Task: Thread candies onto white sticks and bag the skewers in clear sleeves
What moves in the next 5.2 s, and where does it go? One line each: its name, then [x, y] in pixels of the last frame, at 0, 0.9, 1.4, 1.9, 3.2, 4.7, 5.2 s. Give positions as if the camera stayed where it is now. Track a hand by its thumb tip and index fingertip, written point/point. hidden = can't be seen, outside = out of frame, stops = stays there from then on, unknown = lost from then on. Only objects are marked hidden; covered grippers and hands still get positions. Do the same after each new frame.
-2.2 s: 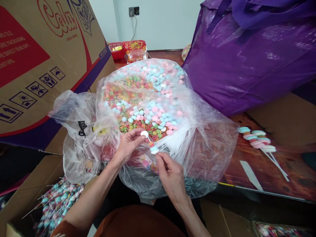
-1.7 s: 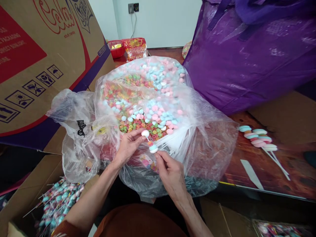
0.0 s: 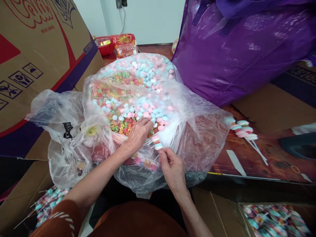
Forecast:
white stick with blue marshmallow: [159, 147] [155, 145] [151, 144] [149, 142] [168, 149] [160, 149] [152, 152]
pink and white marshmallow: [156, 139] [149, 138] [146, 138] [148, 136] [165, 140] [155, 141] [146, 144]
green candy ring: hidden [144, 132] [144, 134] [147, 134] [163, 135] [153, 136] [143, 139]
pink and white marshmallow: hidden hidden hidden hidden [157, 128] [145, 135] [139, 133]
left hand: [150, 128]/[153, 130] [147, 130]/[146, 128] [147, 132]/[148, 132] [146, 136]/[150, 133] [155, 128]/[158, 129] [143, 137]/[149, 133] [143, 134]/[141, 130]
right hand: [161, 150]/[159, 158] [162, 153]/[154, 150] [157, 150]/[151, 151] [152, 145]/[149, 149] [170, 154]/[166, 158] [162, 155]/[159, 157] [155, 158]/[152, 160]

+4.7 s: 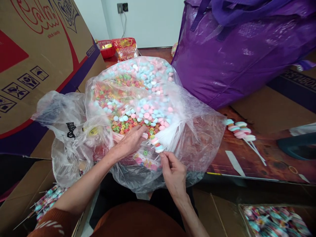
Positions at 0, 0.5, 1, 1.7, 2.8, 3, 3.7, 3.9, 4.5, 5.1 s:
white stick with blue marshmallow: [159, 149] [152, 152] [151, 150] [146, 150] [249, 145] [246, 138] [214, 140] stops
pink and white marshmallow: [155, 141] [147, 144] [146, 143] [144, 143] [246, 136] [241, 130] [209, 134] stops
green candy ring: [153, 137] [143, 139] [142, 138] [142, 139] hidden hidden hidden hidden hidden hidden
pink and white marshmallow: [145, 136] [140, 133] [140, 133] [142, 136] [243, 130] [237, 125] [205, 128] stops
large clear plastic bag of candies: [152, 121] [152, 121] [152, 121] [152, 121] [152, 121] [152, 121] [152, 121] [149, 119] [147, 116] [148, 116]
left hand: [144, 137]/[149, 134] [143, 135]/[141, 131] [142, 136]/[140, 128] [140, 136]/[142, 132] [124, 119]/[127, 115] [121, 119]/[125, 118] [131, 121]/[134, 116] [148, 106]/[151, 98] [141, 80]/[140, 79] [142, 92]/[145, 93]
right hand: [161, 154]/[158, 157] [155, 157]/[152, 160] [153, 155]/[149, 158] [147, 153]/[146, 161] [246, 148]/[241, 149] [242, 142]/[247, 138] [157, 143]/[149, 142] [156, 139]/[149, 138] [172, 92]/[173, 87] [177, 96]/[176, 105]

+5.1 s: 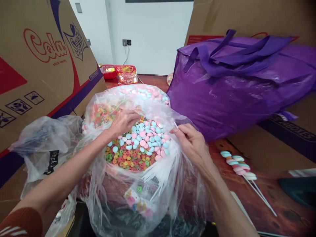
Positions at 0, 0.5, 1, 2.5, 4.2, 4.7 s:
large clear plastic bag of candies: [143, 146] [145, 151] [145, 151] [138, 151] stops
crumpled plastic bag with black logo: [54, 161] [54, 161] [54, 161] [54, 161] [54, 161] [64, 170]
thin white stick: [176, 126] [158, 200] [156, 193] [172, 177] [174, 190] [174, 190]
left hand: [139, 120]/[142, 120] [139, 135]/[142, 135] [132, 137]/[133, 136] [120, 132]/[121, 117] [119, 132]/[116, 122] [118, 131]/[116, 121]
right hand: [174, 130]/[172, 137] [162, 183]/[155, 181] [157, 186]/[153, 176] [175, 177]/[173, 172] [69, 175]/[59, 138] [65, 160]/[63, 157]

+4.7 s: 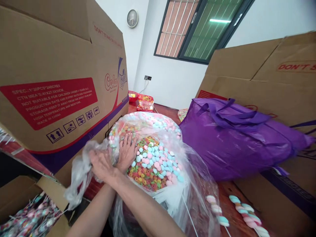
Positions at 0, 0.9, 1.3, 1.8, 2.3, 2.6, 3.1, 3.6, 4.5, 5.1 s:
large clear plastic bag of candies: [156, 170] [148, 168] [148, 165] [151, 173] [149, 167] [151, 169] [156, 170] stops
crumpled plastic bag with black logo: [91, 168] [140, 83] [146, 122] [156, 122] stops
thin white stick: [190, 215] [190, 215] [190, 215] [190, 215] [190, 215] [190, 215] [188, 206] [185, 204] [162, 192] [158, 187]
blue and white marshmallow: hidden hidden hidden hidden hidden hidden hidden hidden [147, 172] [145, 184]
left hand: [138, 147]/[137, 138] [136, 145]/[134, 136] [132, 134]/[132, 129] [131, 138]/[134, 136] [134, 137]/[136, 130] [132, 141]/[135, 136] [139, 159]/[139, 156] [140, 162]/[142, 160] [146, 175]/[149, 167] [143, 178]/[148, 174]
right hand: [94, 160]/[91, 157] [154, 82]/[146, 77] [153, 121]/[154, 119] [142, 146]/[135, 140] [160, 130]/[160, 127] [173, 138]/[169, 135] [187, 205]/[185, 206] [182, 209]/[178, 196] [165, 203]/[158, 197] [153, 191]/[149, 186]

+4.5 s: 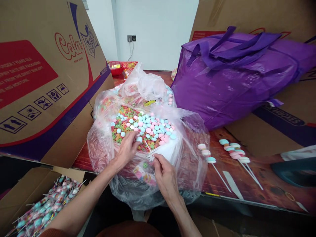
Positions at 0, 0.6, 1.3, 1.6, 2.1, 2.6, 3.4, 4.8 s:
thin white stick: [151, 151] [147, 149] [145, 147] [146, 149] [138, 157] [137, 157] [145, 156] [148, 157]
blue and white marshmallow: [139, 140] [140, 150] [138, 150] [137, 150] [131, 144] [133, 149] [143, 151] [146, 152]
left hand: [138, 142]/[140, 135] [137, 145]/[141, 141] [137, 146]/[140, 145] [138, 155]/[139, 147] [132, 146]/[131, 139] [131, 153]/[135, 145] [130, 139]/[134, 140] [138, 140]/[142, 141]
right hand: [156, 159]/[151, 156] [145, 153]/[142, 150] [139, 153]/[141, 151] [139, 153]/[140, 151] [144, 164]/[136, 154] [139, 161]/[132, 154] [146, 159]/[142, 159] [150, 160]/[145, 162]

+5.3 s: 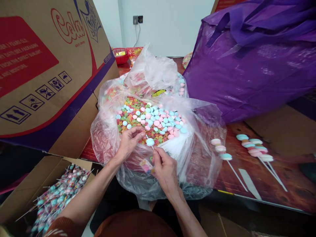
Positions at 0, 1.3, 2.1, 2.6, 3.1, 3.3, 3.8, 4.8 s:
thin white stick: [153, 148] [149, 152] [160, 149] [161, 151] [158, 150] [157, 151] [154, 152] [149, 151]
blue and white marshmallow: [150, 142] [146, 146] [158, 145] [160, 146] [156, 146] [155, 146] [152, 148] [148, 147]
red-orange candy ring: [144, 134] [143, 143] [156, 140] [158, 141] [154, 141] [153, 142] [149, 143] hidden
pink and white marshmallow: hidden hidden hidden hidden [148, 132] [147, 133] [144, 133] [147, 142]
left hand: [146, 133]/[145, 130] [145, 143]/[143, 141] [150, 122]/[151, 123] [152, 124]/[155, 118] [149, 132]/[150, 127] [150, 135]/[149, 130] [147, 135]/[145, 129] [144, 145]/[149, 141]
right hand: [155, 152]/[149, 150] [151, 154]/[146, 157] [160, 150]/[158, 156] [162, 151]/[159, 157] [159, 151]/[155, 156] [157, 151]/[154, 157] [155, 153]/[152, 158] [149, 149]/[149, 159]

